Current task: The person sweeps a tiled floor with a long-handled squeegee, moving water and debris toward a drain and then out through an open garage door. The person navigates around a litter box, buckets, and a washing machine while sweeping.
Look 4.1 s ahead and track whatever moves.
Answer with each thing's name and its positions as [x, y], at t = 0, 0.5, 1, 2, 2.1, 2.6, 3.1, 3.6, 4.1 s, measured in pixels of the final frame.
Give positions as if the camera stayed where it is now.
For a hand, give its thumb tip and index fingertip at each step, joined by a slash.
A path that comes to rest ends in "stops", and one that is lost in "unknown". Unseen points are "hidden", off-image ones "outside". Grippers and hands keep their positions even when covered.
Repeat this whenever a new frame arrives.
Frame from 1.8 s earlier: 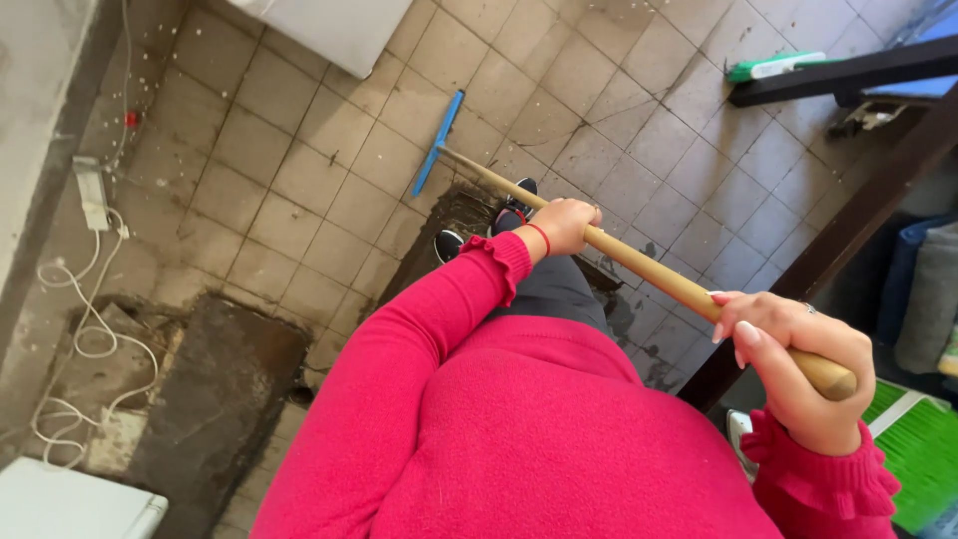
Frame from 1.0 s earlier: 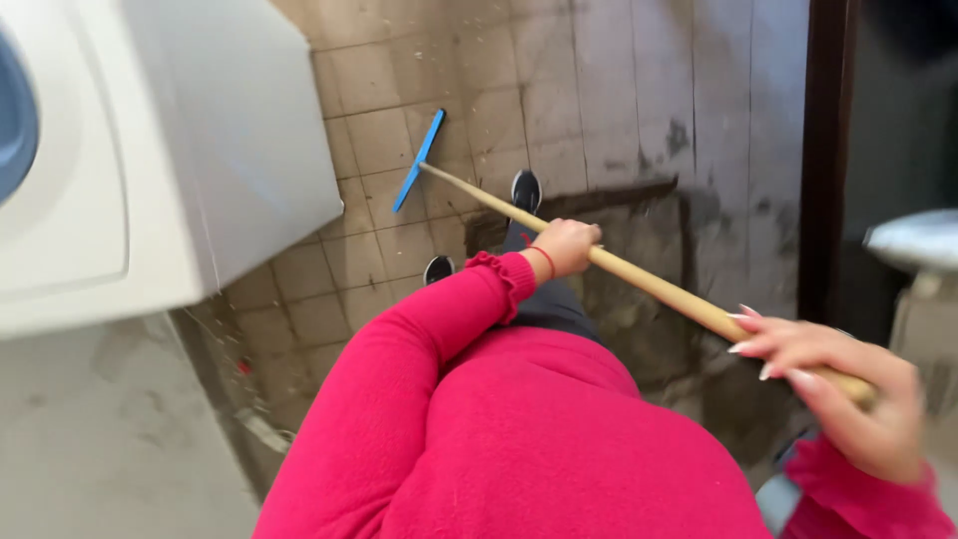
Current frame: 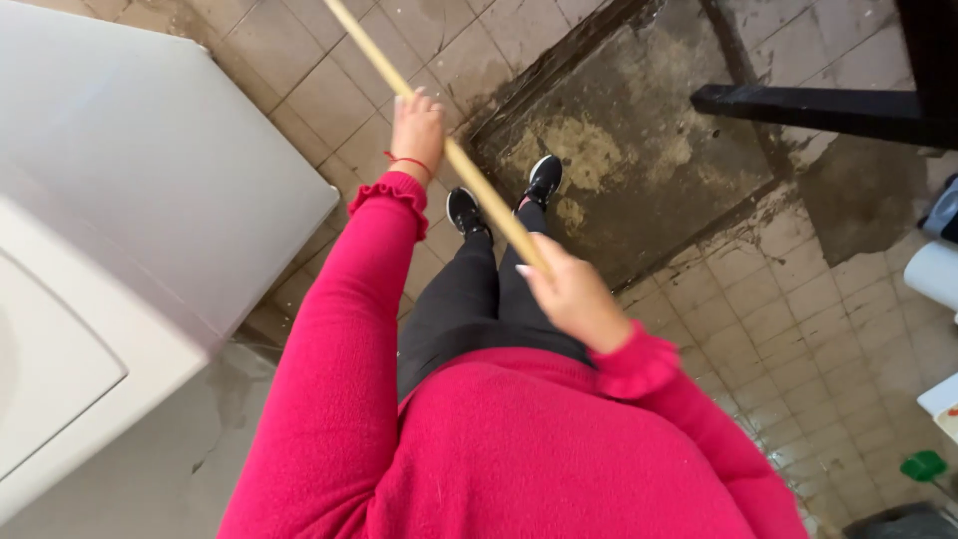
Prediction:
blue squeegee with wooden handle: [389, 75] [542, 186] outside outside outside outside outside outside hidden
left hand: [444, 130]/[439, 123] [590, 228]/[593, 224] [491, 51]/[488, 50] outside outside outside outside outside unknown
right hand: [532, 282]/[532, 245] [721, 411]/[718, 351] [610, 166]/[593, 113] outside outside outside outside unknown

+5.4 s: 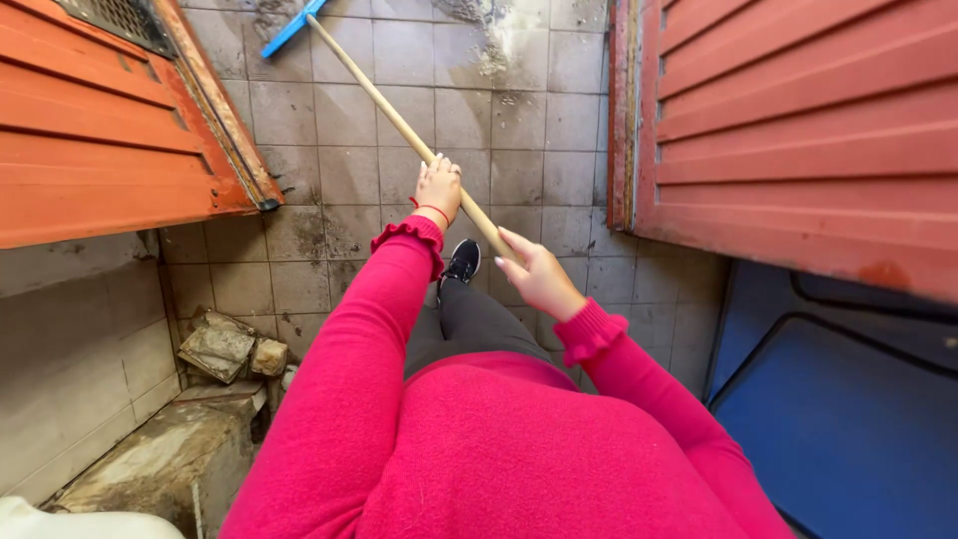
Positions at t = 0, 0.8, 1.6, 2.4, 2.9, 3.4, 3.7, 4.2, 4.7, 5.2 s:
blue squeegee with wooden handle: [407, 132] [326, 37] outside outside [319, 300] [281, 68] [252, 33] [273, 102] outside outside
left hand: [458, 176]/[459, 173] [411, 113]/[411, 123] outside outside [360, 239]/[350, 243] outside outside [347, 74]/[332, 64] outside outside
right hand: [505, 266]/[498, 234] [442, 164]/[432, 127] outside outside [301, 177]/[287, 154] outside outside outside outside outside

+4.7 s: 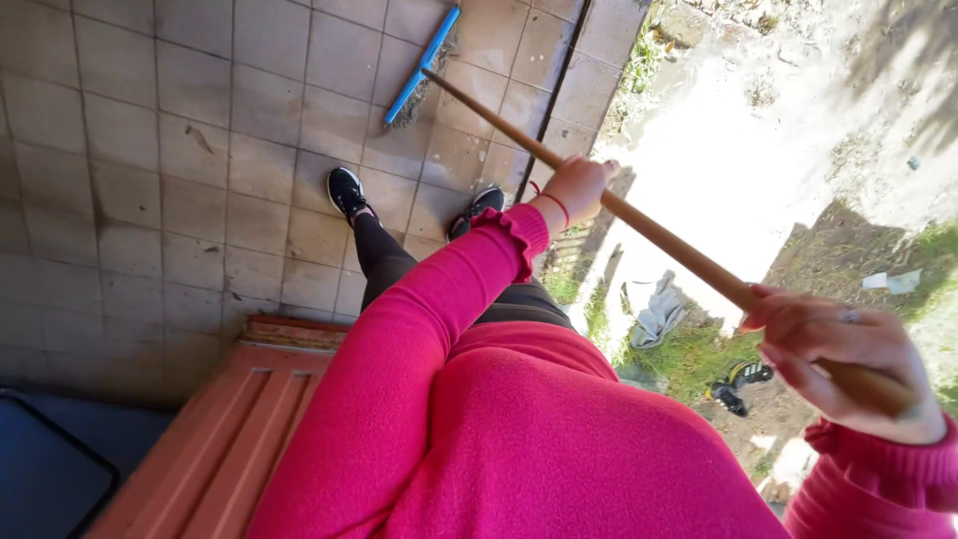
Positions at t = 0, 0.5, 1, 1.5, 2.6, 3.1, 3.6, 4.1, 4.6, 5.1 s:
blue squeegee with wooden handle: [617, 205] [493, 226] [595, 231] [488, 298] [752, 210] [598, 246] [688, 117] outside outside [733, 49]
left hand: [596, 193]/[614, 172] [463, 221]/[465, 211] [580, 216]/[594, 195] [463, 275]/[465, 270] [724, 177]/[730, 160] [546, 221]/[547, 206] [620, 131]/[630, 112] [843, 40]/[869, 17] [870, 63]/[889, 39] [637, 90]/[648, 66]
right hand: [765, 361]/[782, 384] [634, 288]/[654, 298] [793, 369]/[804, 410] [615, 400]/[642, 413] outside [807, 381]/[838, 388] outside outside outside outside

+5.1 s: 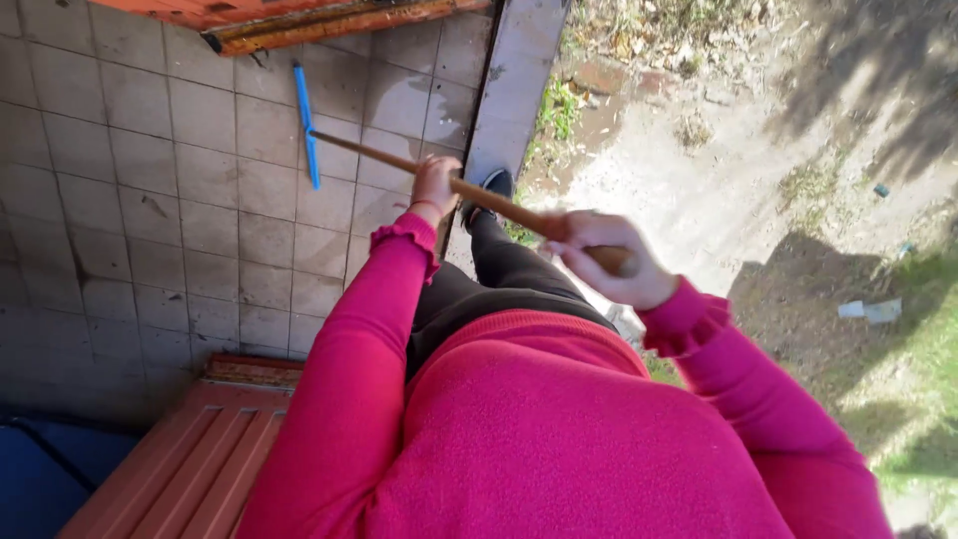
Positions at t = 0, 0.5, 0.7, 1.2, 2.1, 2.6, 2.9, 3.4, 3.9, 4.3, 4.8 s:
blue squeegee with wooden handle: [464, 189] [634, 179] [653, 201] [645, 230] [595, 262] [492, 261] [571, 252] [584, 265] [422, 215] [526, 220] [620, 251]
left hand: [458, 188]/[462, 170] [606, 173]/[630, 164] [628, 190]/[650, 180] [611, 210]/[628, 184] [568, 237]/[574, 217] [487, 253]/[494, 232] [570, 230]/[584, 208] [580, 235]/[591, 216] [422, 203]/[424, 189] [519, 209]/[532, 191] [606, 226]/[624, 214]
right hand: [555, 253]/[567, 272] [831, 272]/[847, 323] [848, 337]/[861, 388] [856, 420]/[868, 463] [755, 446]/[774, 480] [579, 385]/[604, 403] [680, 420]/[705, 457] [721, 480]/outside [496, 303]/[523, 321] [640, 325]/[650, 354] [754, 440]/[773, 488]

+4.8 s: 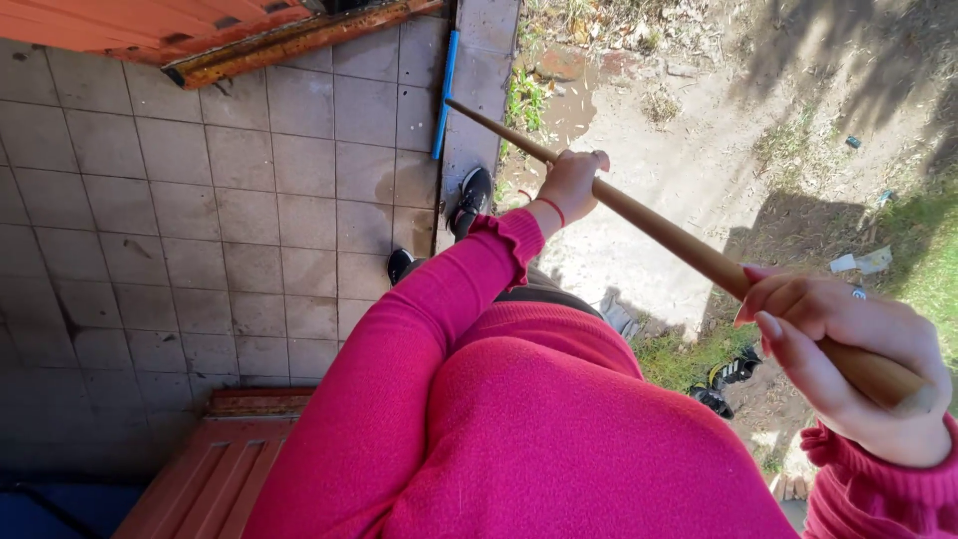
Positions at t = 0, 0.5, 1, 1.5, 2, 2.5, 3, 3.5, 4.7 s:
blue squeegee with wooden handle: [606, 193] [612, 223] [361, 331] [181, 522] outside outside outside outside outside
left hand: [590, 184]/[607, 169] [585, 196]/[595, 185] [392, 259]/[392, 260] [238, 412]/[239, 416] [163, 478]/[152, 483] [2, 495]/outside outside outside outside
right hand: [761, 329]/[786, 373] [796, 402]/[824, 440] [365, 526]/[397, 520] outside outside outside outside outside outside

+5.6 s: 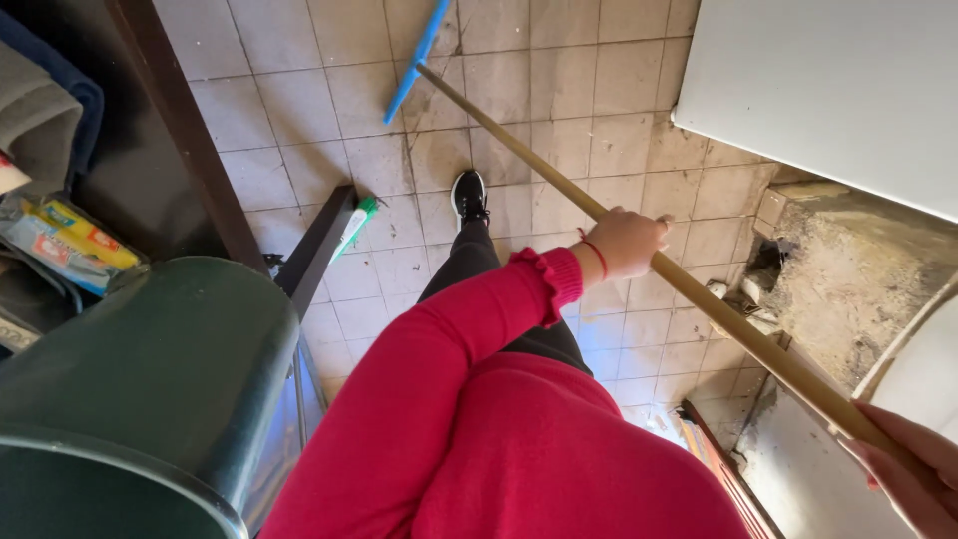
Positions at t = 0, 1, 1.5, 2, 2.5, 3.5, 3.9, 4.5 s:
blue squeegee with wooden handle: [591, 207] [573, 229] [616, 203] [594, 276] [639, 368] [308, 205] [389, 226] [560, 333]
left hand: [647, 240]/[656, 227] [600, 259]/[607, 252] [628, 225]/[630, 228] [588, 293]/[590, 286] [647, 386]/[666, 375] [356, 210]/[350, 198] [440, 243]/[437, 204] [582, 338]/[599, 316]
right hand: [861, 451]/[854, 403] [735, 488]/[738, 457] [734, 451]/[732, 420] [653, 489]/[646, 471] outside [434, 251]/[418, 231] [569, 335]/[551, 302] outside/[725, 535]

